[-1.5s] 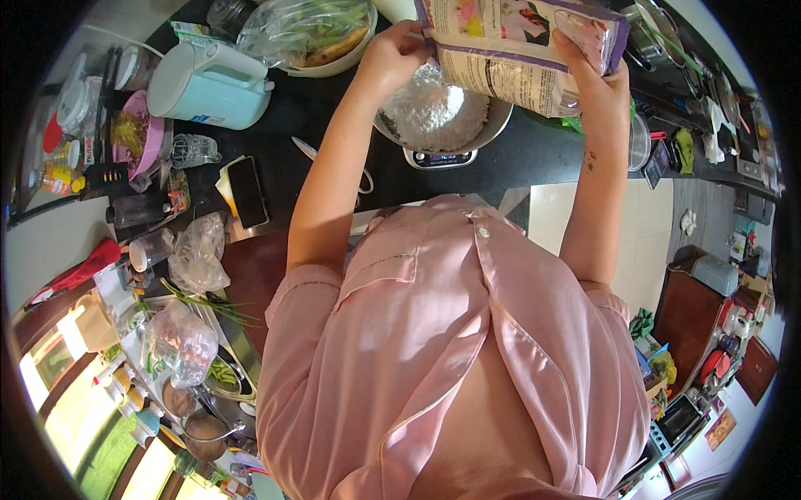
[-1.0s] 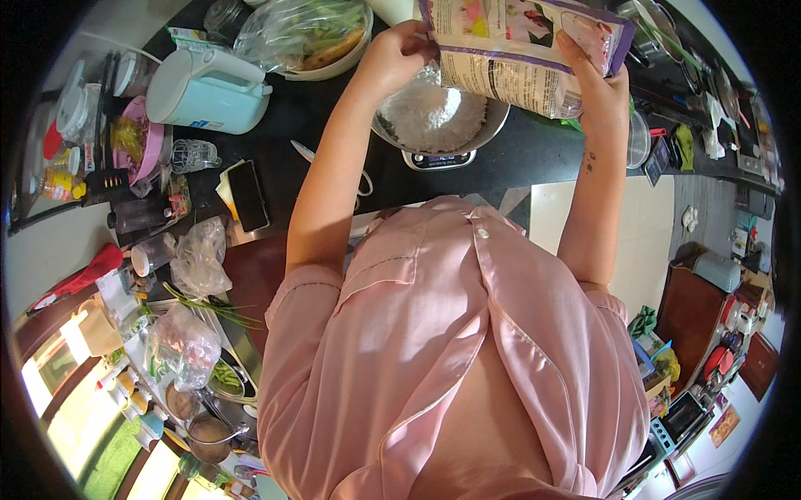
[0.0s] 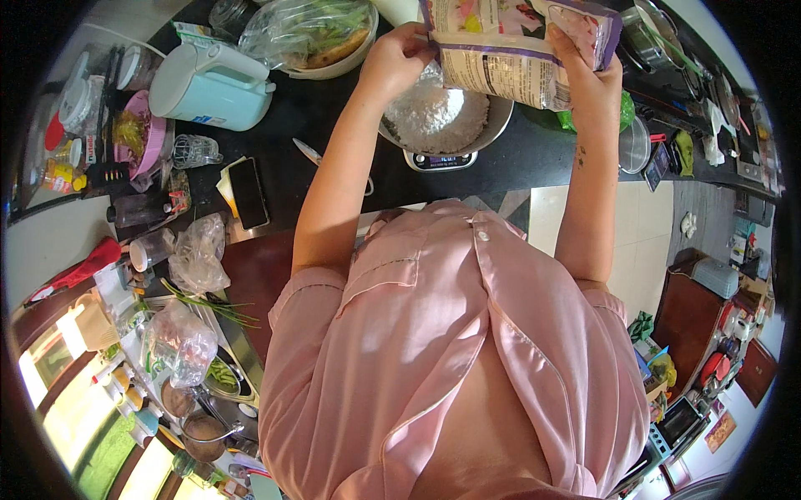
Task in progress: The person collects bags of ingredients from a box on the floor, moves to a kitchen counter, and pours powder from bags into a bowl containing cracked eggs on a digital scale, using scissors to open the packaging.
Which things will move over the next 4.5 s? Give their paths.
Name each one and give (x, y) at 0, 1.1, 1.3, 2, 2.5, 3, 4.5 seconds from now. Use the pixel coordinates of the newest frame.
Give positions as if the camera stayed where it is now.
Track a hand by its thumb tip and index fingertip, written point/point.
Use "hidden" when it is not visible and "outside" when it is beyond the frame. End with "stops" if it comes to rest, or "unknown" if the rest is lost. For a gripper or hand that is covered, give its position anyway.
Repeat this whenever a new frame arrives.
purple and white flour bag: (518, 47) (502, 44) (511, 40) (507, 46) (510, 43) (524, 46) (534, 54)
right hand: (555, 33)/(558, 23) (539, 26)/(547, 15) (547, 28)/(558, 15) (534, 48)/(553, 19) (537, 46)/(553, 15) (550, 49)/(566, 29) (564, 58)/(579, 39)

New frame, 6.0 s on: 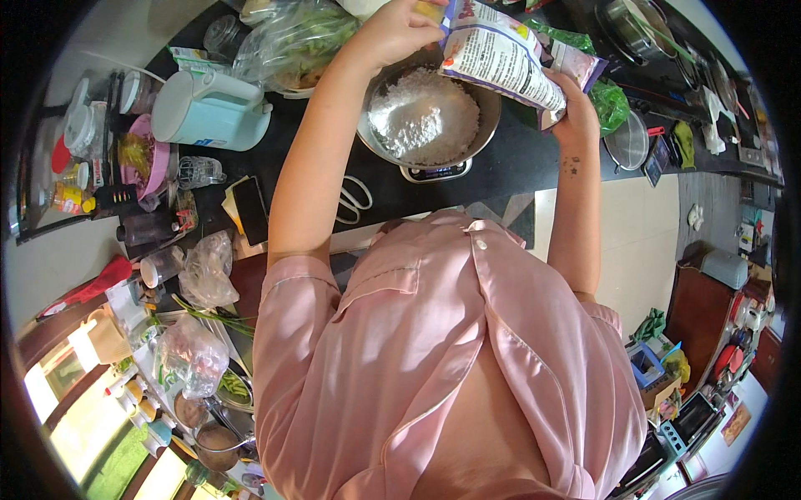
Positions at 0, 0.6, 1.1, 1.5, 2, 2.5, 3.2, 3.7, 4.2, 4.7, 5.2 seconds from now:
purple and white flour bag: (513, 60) (511, 56) (517, 58) (516, 52) (511, 47) (507, 46) (517, 60) (509, 52) (486, 31) (485, 16) outside
left hand: (441, 32)/(445, 6) (438, 21)/outside (439, 56)/(445, 24) (431, 46)/(427, 12) outside (439, 2)/outside (441, 62)/(432, 13) outside outside unknown
right hand: (552, 71)/(542, 66) (549, 69)/(537, 61) (544, 62)/(557, 42) (550, 62)/(553, 48) (551, 65)/(535, 58) (552, 62)/(539, 57) (543, 62)/(554, 41) (547, 68)/(532, 63) (521, 51)/(496, 45) (503, 35)/(471, 26) (432, 29)/(408, 29)

